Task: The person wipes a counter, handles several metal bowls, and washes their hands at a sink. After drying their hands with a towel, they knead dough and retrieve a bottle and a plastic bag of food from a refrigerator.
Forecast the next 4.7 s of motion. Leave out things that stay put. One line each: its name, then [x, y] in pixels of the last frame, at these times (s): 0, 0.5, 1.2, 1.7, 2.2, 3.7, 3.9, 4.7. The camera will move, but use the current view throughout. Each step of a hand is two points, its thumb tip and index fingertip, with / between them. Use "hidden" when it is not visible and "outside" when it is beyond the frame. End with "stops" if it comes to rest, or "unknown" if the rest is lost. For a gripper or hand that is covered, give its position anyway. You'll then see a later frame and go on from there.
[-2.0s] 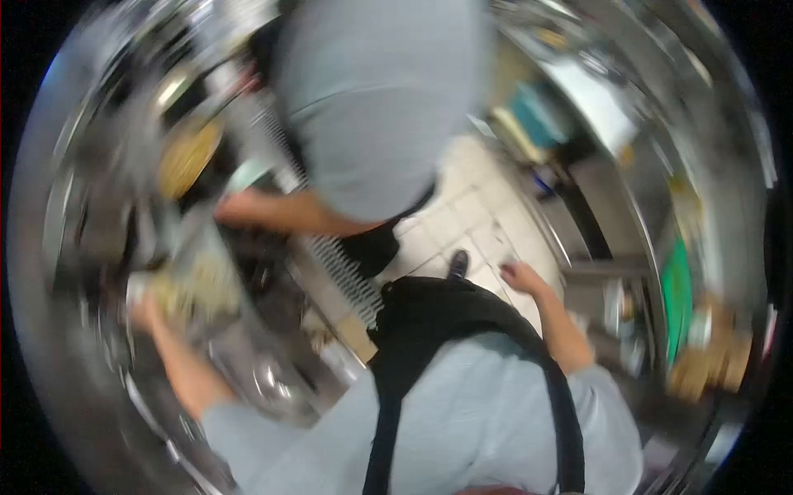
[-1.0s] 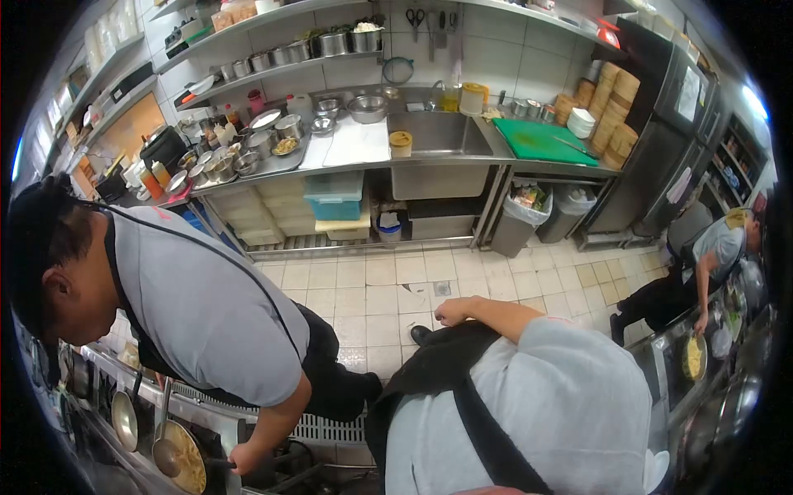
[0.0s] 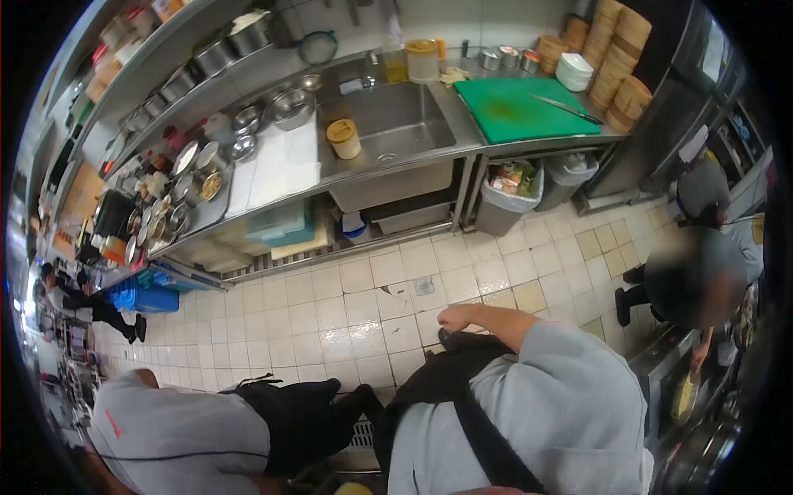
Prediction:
white-lidded plastic jar of yellow liquid: [353, 489] [357, 348] [581, 248] [668, 228] [670, 183] [669, 142] [655, 130] [647, 123]
refrigerator door: [663, 146] [663, 146] [663, 146] [663, 146] [663, 146] [663, 146] [663, 146] [674, 108]
left hand: [269, 458]/[241, 463] [363, 360]/[325, 338] [585, 255]/[590, 213] [668, 233]/[672, 201] [671, 185]/[679, 169] [669, 145]/[659, 132] [657, 139]/[646, 122] [653, 133]/[639, 120]
right hand: [448, 327]/[445, 326] [441, 296]/[441, 296] [591, 264]/[565, 261] [666, 239]/[645, 227] [664, 197]/[653, 188] [693, 154]/[690, 151] [692, 132]/[691, 127] [689, 87]/[689, 89]

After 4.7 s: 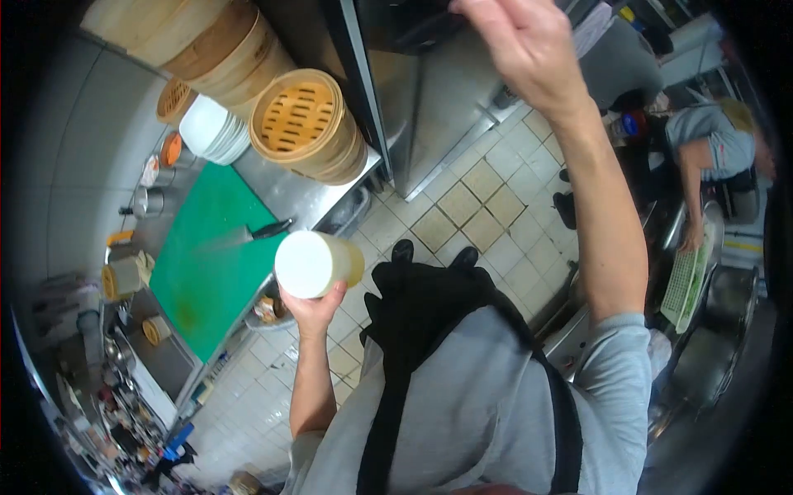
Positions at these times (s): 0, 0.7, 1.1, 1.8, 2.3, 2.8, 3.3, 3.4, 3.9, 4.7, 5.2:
white-lidded plastic jar of yellow liquid: [317, 264] [444, 216] [507, 97] [550, 49] [567, 64] stops
refrigerator door: [440, 87] [614, 133] [621, 142] [628, 156] [628, 156] [626, 154] [581, 106] stops
left hand: [341, 280]/[301, 255] [471, 231]/[427, 199] [538, 110]/[498, 77] [565, 32]/[551, 14] [578, 41]/[568, 25] [577, 68]/[562, 41] [502, 133]/[505, 119] [487, 132]/[492, 115] unknown
right hand: outside/[473, 4] [734, 208]/[723, 215] [713, 229]/[713, 210] [702, 225]/[703, 209] [700, 225]/[699, 211] [694, 226]/[689, 208] [625, 231]/[620, 222] [607, 236]/[602, 230] [606, 214]/[602, 208] [488, 252]/[485, 250] [464, 250]/[462, 251]

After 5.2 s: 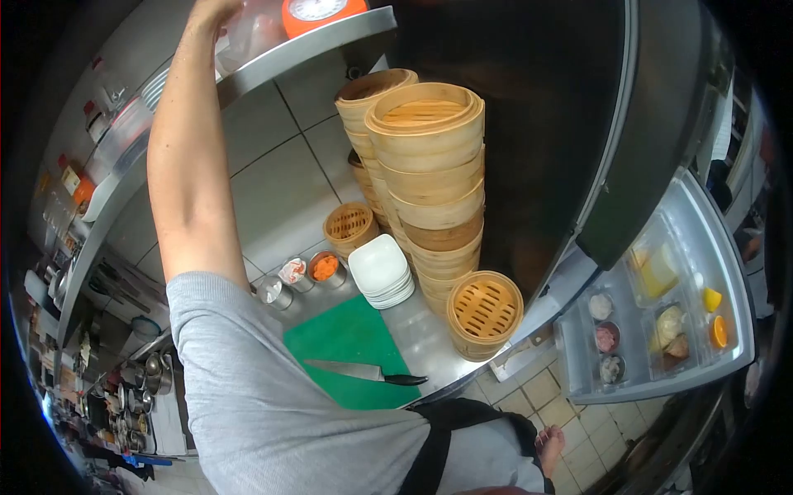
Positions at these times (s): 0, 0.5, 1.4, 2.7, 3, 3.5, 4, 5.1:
clear plastic bag: [248, 27] [227, 29] [246, 27] [230, 26] [218, 18] [196, 35] [167, 62] [598, 364]
left hand: [247, 1]/[240, 3] outside [245, 7]/[229, 5] outside outside unknown

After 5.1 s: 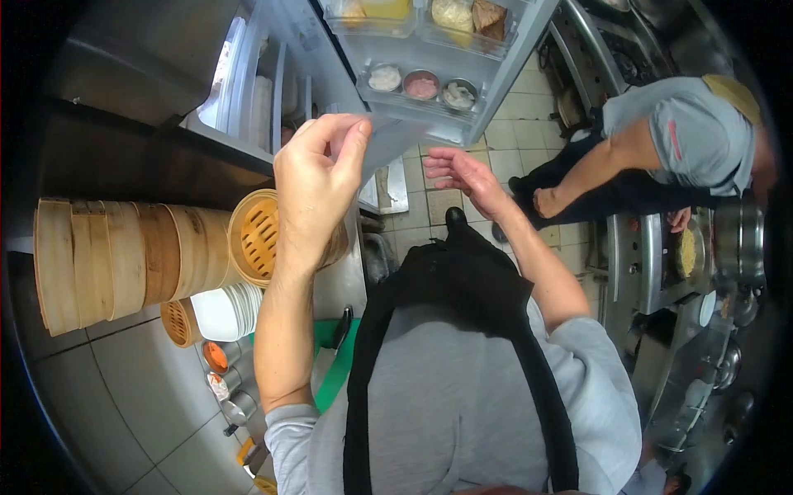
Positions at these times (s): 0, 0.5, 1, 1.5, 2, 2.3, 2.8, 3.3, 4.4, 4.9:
clear plastic bag: [384, 142] [389, 167] [391, 181] [376, 170] [401, 170] [405, 175] [432, 123] [432, 91] [426, 111] [434, 109]
left hand: [363, 129]/[354, 123] [346, 132]/[350, 129] [360, 156]/[364, 151] [334, 153]/[328, 149] [418, 201]/[409, 201] [378, 177]/[374, 177] [411, 127]/[409, 119] [413, 85]/[410, 86] [403, 117]/[398, 111] [405, 111]/[406, 109]
right hand: [454, 159]/[432, 154] [425, 180]/[419, 137] [425, 155]/[419, 137] [438, 159]/[440, 132] [424, 185]/[422, 182] [433, 179]/[431, 178] [440, 127]/[427, 100] [443, 88]/[434, 82] [438, 93]/[421, 95] [444, 97]/[423, 96]

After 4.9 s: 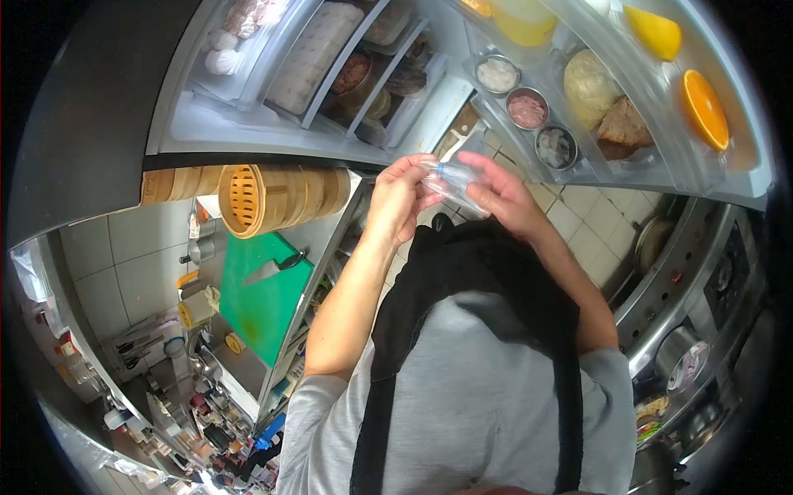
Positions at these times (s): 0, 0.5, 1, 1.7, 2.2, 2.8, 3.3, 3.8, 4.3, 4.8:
clear plastic bag: [455, 186] [460, 200] [470, 201] [462, 181] [471, 192] [551, 200] [592, 186] [598, 195] [587, 199] [557, 225]
brown chunk of cooked meat: [623, 127] [623, 127] [623, 127] [623, 127] [623, 127] [623, 127] [623, 127] [643, 141] [638, 151] [565, 128]
left hand: [425, 164]/[432, 160] [441, 180]/[426, 153] [454, 205]/[449, 202] [447, 185]/[447, 186] [454, 206]/[456, 191] [549, 170]/[544, 158] [635, 148]/[631, 100] [642, 149]/[642, 126] [649, 161]/[659, 123] [571, 166]/[552, 102]
right hand: [470, 187]/[459, 161] [466, 193]/[457, 165] [490, 195]/[483, 164] [473, 203]/[462, 197] [477, 224]/[477, 211] [587, 203]/[592, 183] [604, 211]/[615, 185] [617, 212]/[620, 190] [616, 212]/[615, 188] [592, 222]/[593, 193]

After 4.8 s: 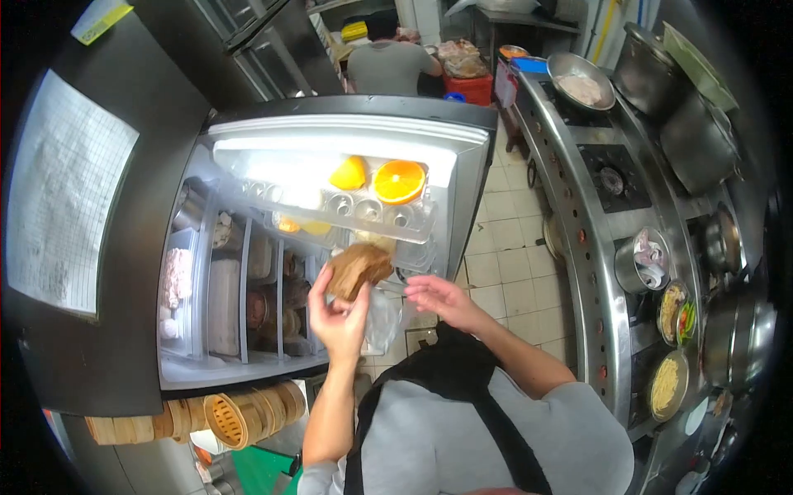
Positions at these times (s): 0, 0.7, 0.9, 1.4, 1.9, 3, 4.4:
clear plastic bag: [384, 322] [372, 370] [337, 373] [302, 333] [312, 343] [267, 334] [291, 345]
brown chunk of cooked meat: [357, 270] [353, 310] [359, 309] [355, 349] [350, 353] [310, 365] [329, 372]
left hand: [365, 289]/[330, 269] [346, 361]/[308, 330] [310, 368]/[298, 361] [278, 323]/[277, 324] [298, 341]/[297, 341] [267, 371]/[273, 354] [279, 355]/[282, 348]
right hand: [420, 298]/[410, 283] [359, 311]/[340, 280] [366, 309]/[347, 280] [354, 345]/[328, 324] [344, 351]/[326, 333] [328, 373]/[317, 351] [336, 374]/[310, 345]

